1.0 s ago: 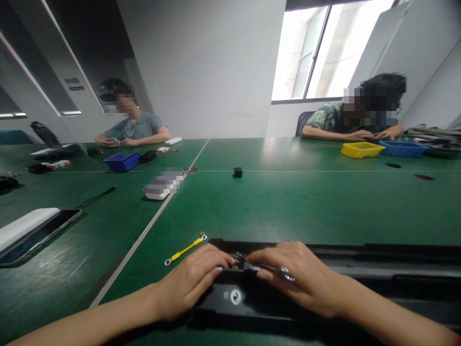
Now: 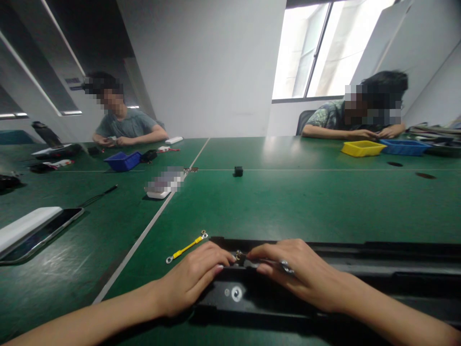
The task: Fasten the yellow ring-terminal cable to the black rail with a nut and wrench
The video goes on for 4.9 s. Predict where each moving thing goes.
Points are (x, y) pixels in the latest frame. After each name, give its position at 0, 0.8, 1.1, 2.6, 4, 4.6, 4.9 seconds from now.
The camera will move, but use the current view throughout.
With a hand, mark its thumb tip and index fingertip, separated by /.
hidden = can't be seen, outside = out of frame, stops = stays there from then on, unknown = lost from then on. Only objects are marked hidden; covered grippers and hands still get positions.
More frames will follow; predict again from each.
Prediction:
silver open-end wrench: (268, 262) (266, 253) (266, 254) (269, 261) (269, 256) stops

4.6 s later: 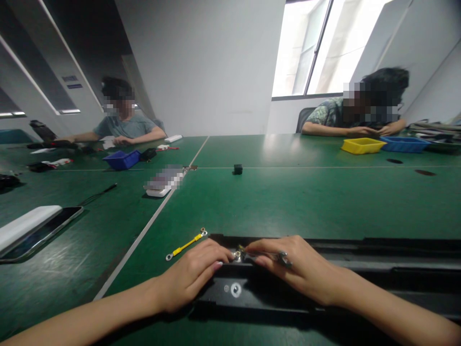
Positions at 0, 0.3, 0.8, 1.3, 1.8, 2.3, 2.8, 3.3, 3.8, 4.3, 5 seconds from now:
right hand: (259, 261)/(246, 256) (258, 261)/(245, 255) (258, 263)/(244, 256) (257, 262)/(245, 256) (257, 264)/(243, 258) (257, 266)/(245, 258) (255, 269)/(245, 262) (261, 265)/(252, 264) (261, 264)/(252, 264) (260, 262)/(252, 263) (260, 261)/(248, 259)

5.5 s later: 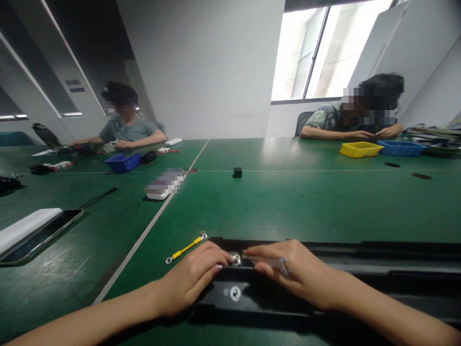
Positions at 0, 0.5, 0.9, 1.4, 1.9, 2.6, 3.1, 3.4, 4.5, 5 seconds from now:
right hand: (258, 267)/(244, 259) (257, 268)/(244, 259) (258, 271)/(243, 257) (258, 270)/(243, 259) (257, 273)/(242, 260) (257, 272)/(241, 260) (257, 275)/(241, 261) (256, 276)/(242, 263) (258, 269)/(246, 267) (259, 267)/(248, 265)

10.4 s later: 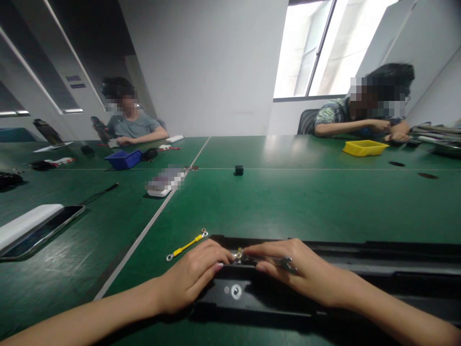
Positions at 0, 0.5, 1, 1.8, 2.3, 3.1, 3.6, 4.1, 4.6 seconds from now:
right hand: (259, 267)/(243, 256) (258, 269)/(242, 256) (256, 267)/(242, 256) (255, 275)/(243, 259) (255, 279)/(243, 264) (256, 279)/(245, 266) (256, 274)/(246, 265) (258, 270)/(248, 267) (261, 267)/(249, 264)

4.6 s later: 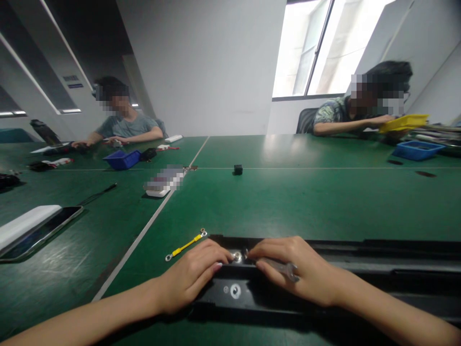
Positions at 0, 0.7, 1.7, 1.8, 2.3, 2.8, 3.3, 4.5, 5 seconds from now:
right hand: (260, 266)/(248, 263) (260, 264)/(247, 255) (256, 265)/(249, 256) (255, 265)/(249, 256) (254, 267)/(246, 257) (255, 270)/(243, 256) (253, 274)/(243, 261) (267, 267)/(256, 267) (265, 265)/(257, 256)

